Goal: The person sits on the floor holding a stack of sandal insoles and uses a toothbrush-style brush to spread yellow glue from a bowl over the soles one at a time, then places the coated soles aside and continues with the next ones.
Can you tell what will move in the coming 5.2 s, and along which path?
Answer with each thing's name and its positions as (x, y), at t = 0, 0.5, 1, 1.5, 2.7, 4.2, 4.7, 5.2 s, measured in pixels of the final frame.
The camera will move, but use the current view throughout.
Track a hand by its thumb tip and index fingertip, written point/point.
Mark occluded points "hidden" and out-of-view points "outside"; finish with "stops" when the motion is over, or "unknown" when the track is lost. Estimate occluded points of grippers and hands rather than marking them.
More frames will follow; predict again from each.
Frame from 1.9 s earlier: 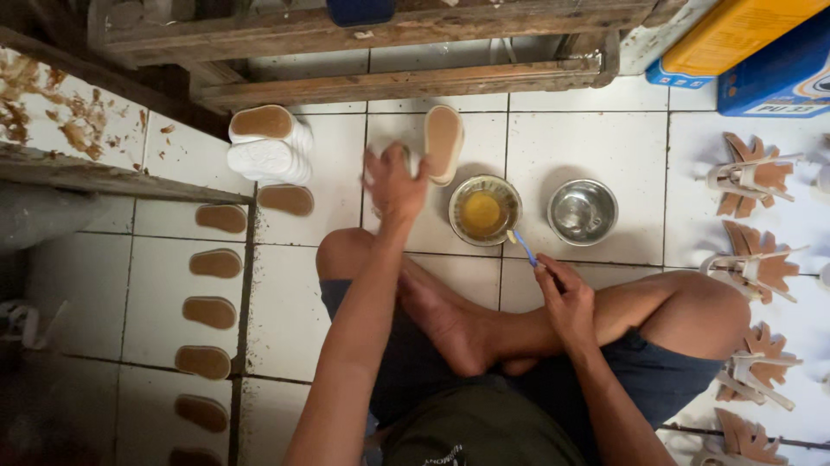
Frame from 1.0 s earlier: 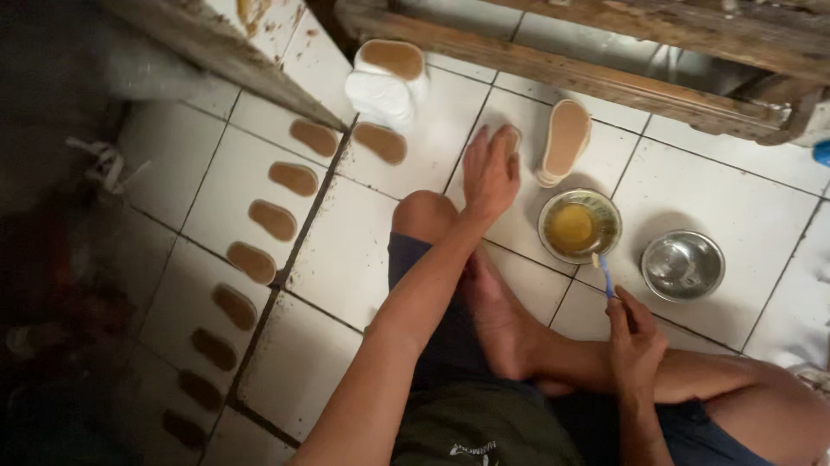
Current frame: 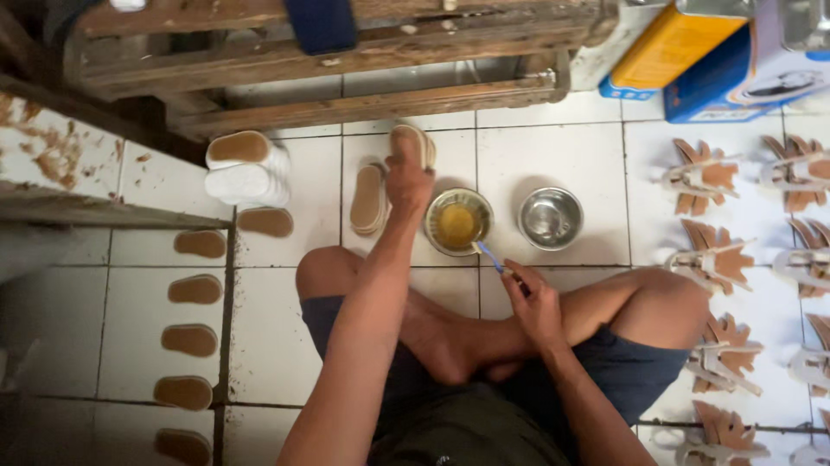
blue toothbrush: (493, 259) (494, 258) (490, 256) (490, 257) (488, 256) (491, 235) (460, 255) (451, 282)
thick stack of tan insoles: (411, 146) (389, 139) (411, 152) (411, 152) (390, 141) (410, 218) (427, 300) (413, 361)
tan insole with cream edge: hidden hidden hidden hidden hidden hidden (433, 313) (434, 376)
left hand: (436, 165)/(404, 127) (407, 161)/(378, 141) (438, 169)/(407, 149) (376, 194)/(360, 183) (405, 158)/(376, 144) (418, 235)/(388, 219) (427, 335)/(414, 279) (411, 411)/(463, 372)
right hand: (506, 278)/(507, 261) (506, 275)/(506, 261) (505, 276)/(506, 261) (504, 275)/(505, 260) (503, 276)/(504, 259) (497, 261)/(491, 251) (444, 293)/(443, 250) (457, 313)/(446, 292)

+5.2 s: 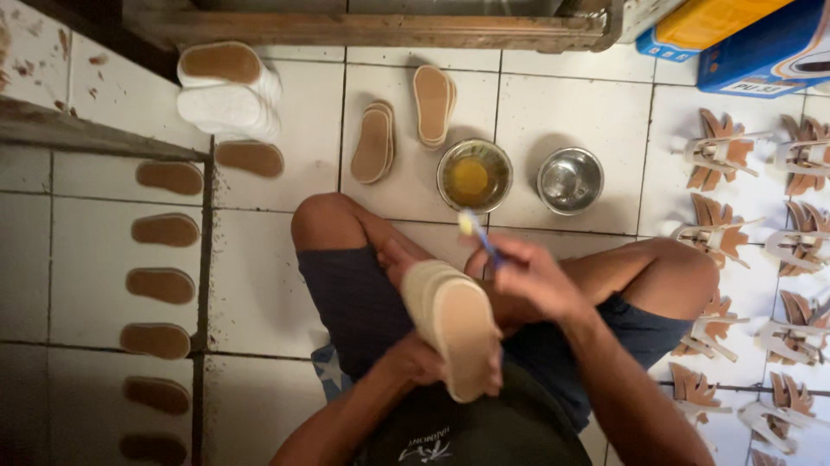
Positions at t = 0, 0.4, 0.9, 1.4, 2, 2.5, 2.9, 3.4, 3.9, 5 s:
blue toothbrush: (482, 239) (480, 179) (643, 181) (564, 296) (586, 317) (521, 367) (528, 373) (531, 375) (580, 325) (575, 327)
thick stack of tan insoles: (451, 324) (352, 275) (374, 240) (505, 300) (517, 328) (476, 378) (483, 378) (492, 328) (515, 306) (526, 277)
tan insole with cream edge: (467, 339) (372, 280) (394, 244) (538, 319) (547, 357) (513, 368) (529, 376) (535, 354) (543, 343) (550, 305)
left hand: (445, 374)/(496, 335) (378, 332)/(402, 254) (390, 284)/(426, 221) (501, 353)/(549, 301) (510, 392)/(549, 349) (553, 348)/(498, 313) (561, 371)/(530, 314) (532, 398)/(579, 318) (505, 384)/(552, 332) (503, 344)/(552, 302)
right hand: (489, 273)/(474, 249) (488, 194)/(488, 185) (672, 214)/(674, 198) (615, 305)/(614, 281) (624, 319)/(632, 301) (567, 376)/(572, 352) (561, 378)/(575, 357) (584, 367)/(593, 357) (618, 345)/(629, 326) (627, 339)/(633, 321)

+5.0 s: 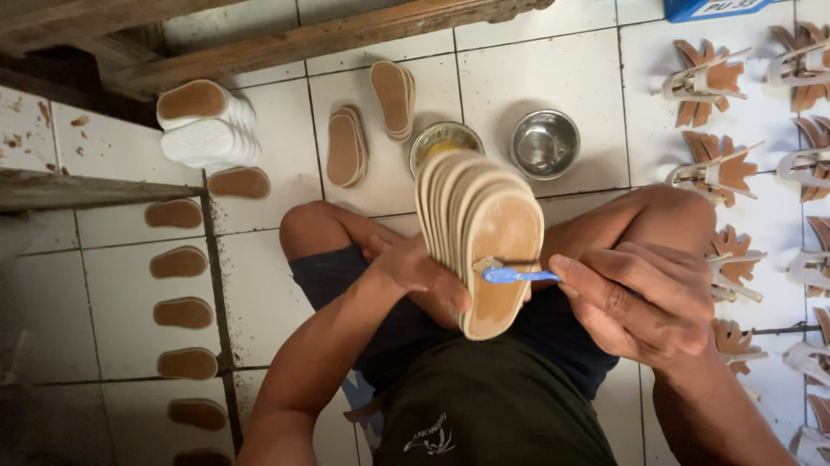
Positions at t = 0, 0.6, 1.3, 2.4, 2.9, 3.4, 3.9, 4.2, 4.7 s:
blue toothbrush: (517, 276) (519, 283) (564, 243) (196, 208) (187, 217) (220, 224) (442, 154) (455, 159) (562, 161)
thick stack of tan insoles: (480, 239) (459, 223) (426, 239) (259, 299) (257, 299) (255, 297) (241, 226) (293, 228) (383, 239)
tan insole with cream edge: (502, 260) (479, 243) (448, 259) (182, 235) stops
tan insole with cream edge: hidden hidden hidden hidden hidden hidden (255, 219) (307, 223) (408, 239)
left hand: (465, 307)/(511, 259) (444, 291)/(501, 241) (416, 300)/(478, 246) (276, 289)/(272, 282) (273, 290)/(272, 282) (272, 292)/(276, 282) (260, 247)/(271, 197) (314, 253)/(329, 189) (382, 268)/(430, 213)
right hand: (573, 279)/(566, 257) (567, 283)/(561, 264) (561, 261)/(567, 223) (207, 233)/(210, 232) (199, 235)/(200, 234) (229, 235)/(231, 235) (458, 165)/(454, 152) (471, 168)/(464, 160) (600, 187)/(594, 158)

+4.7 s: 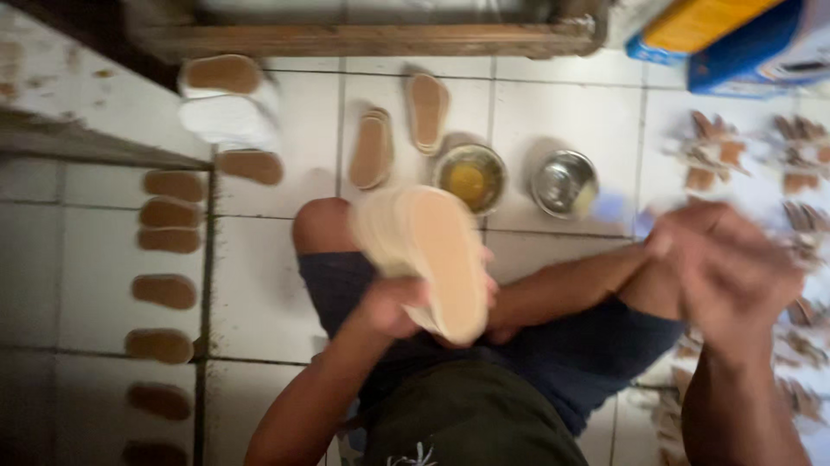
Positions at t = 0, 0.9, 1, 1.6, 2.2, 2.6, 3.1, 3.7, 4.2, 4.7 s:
blue toothbrush: (620, 214) (553, 285) (541, 291) (516, 296) (506, 351) (529, 328) (516, 347) (521, 345) (494, 286) (314, 233)
thick stack of tan insoles: (423, 259) (460, 309) (421, 307) (432, 356) (452, 320) (473, 310) (477, 303) (465, 281) (375, 258) (268, 283)
tan insole with cream edge: (449, 264) (493, 333) (456, 297) (458, 348) (486, 336) (500, 339) (500, 330) (484, 305) (410, 260) (279, 253)
left hand: (422, 291)/(471, 239) (471, 378)/(505, 327) (482, 340)/(479, 266) (501, 329)/(455, 293) (468, 393)/(535, 315) (474, 387)/(518, 341) (461, 390)/(514, 348) (449, 354)/(512, 312) (403, 302)/(422, 244) (299, 284)/(302, 273)
right hand: (656, 246)/(656, 216) (589, 286)/(586, 272) (578, 298)/(582, 276) (543, 323)/(550, 298) (556, 349)/(559, 334) (559, 331)/(566, 316) (564, 343)/(565, 327) (562, 349)/(561, 335) (474, 312)/(476, 286) (317, 260)/(320, 262)

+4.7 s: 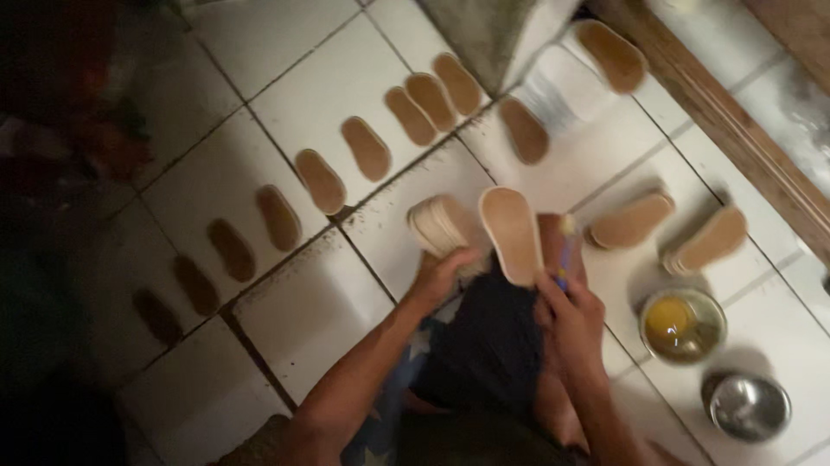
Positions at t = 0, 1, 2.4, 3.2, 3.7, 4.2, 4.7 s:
blue toothbrush: (564, 256) (445, 161) outside outside outside outside outside
thick stack of tan insoles: (444, 229) (426, 234) outside outside outside outside outside
tan insole with cream edge: (511, 236) (389, 138) stops
left hand: (468, 256)/(474, 248) (441, 248)/(421, 221) outside outside outside outside outside
right hand: (544, 279)/(538, 279) (442, 188)/(441, 185) outside outside outside outside outside

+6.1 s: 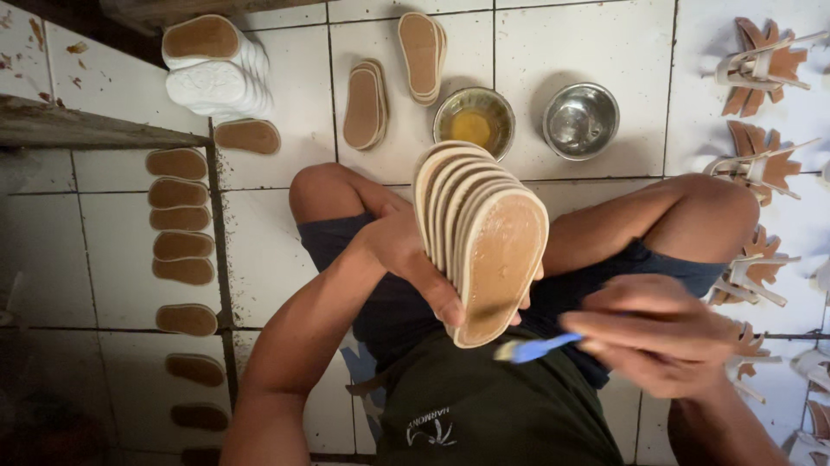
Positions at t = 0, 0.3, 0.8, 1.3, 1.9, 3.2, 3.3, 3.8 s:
blue toothbrush: (541, 347) (520, 317) (486, 233) (233, 240) (206, 280) (668, 68) (666, 110) (525, 258)
thick stack of tan insoles: (480, 239) (467, 233) (361, 216) (287, 318) (296, 301) (350, 189) (410, 206) (468, 239)
tan insole with cream edge: (499, 264) (487, 259) (400, 214) (219, 261) (191, 294) stops
left hand: (457, 321)/(509, 283) (450, 318)/(523, 269) (391, 248)/(402, 210) (304, 301)/(283, 295) (309, 305)/(276, 299) (359, 215)/(404, 161) (418, 240)/(477, 191) (464, 274)/(533, 241)
right hand: (579, 328)/(577, 306) (575, 324)/(574, 301) (468, 261)/(466, 240) (248, 262)/(252, 264) (207, 293)/(217, 284) (703, 107)/(707, 90) (702, 145)/(703, 123) (565, 247)/(562, 233)

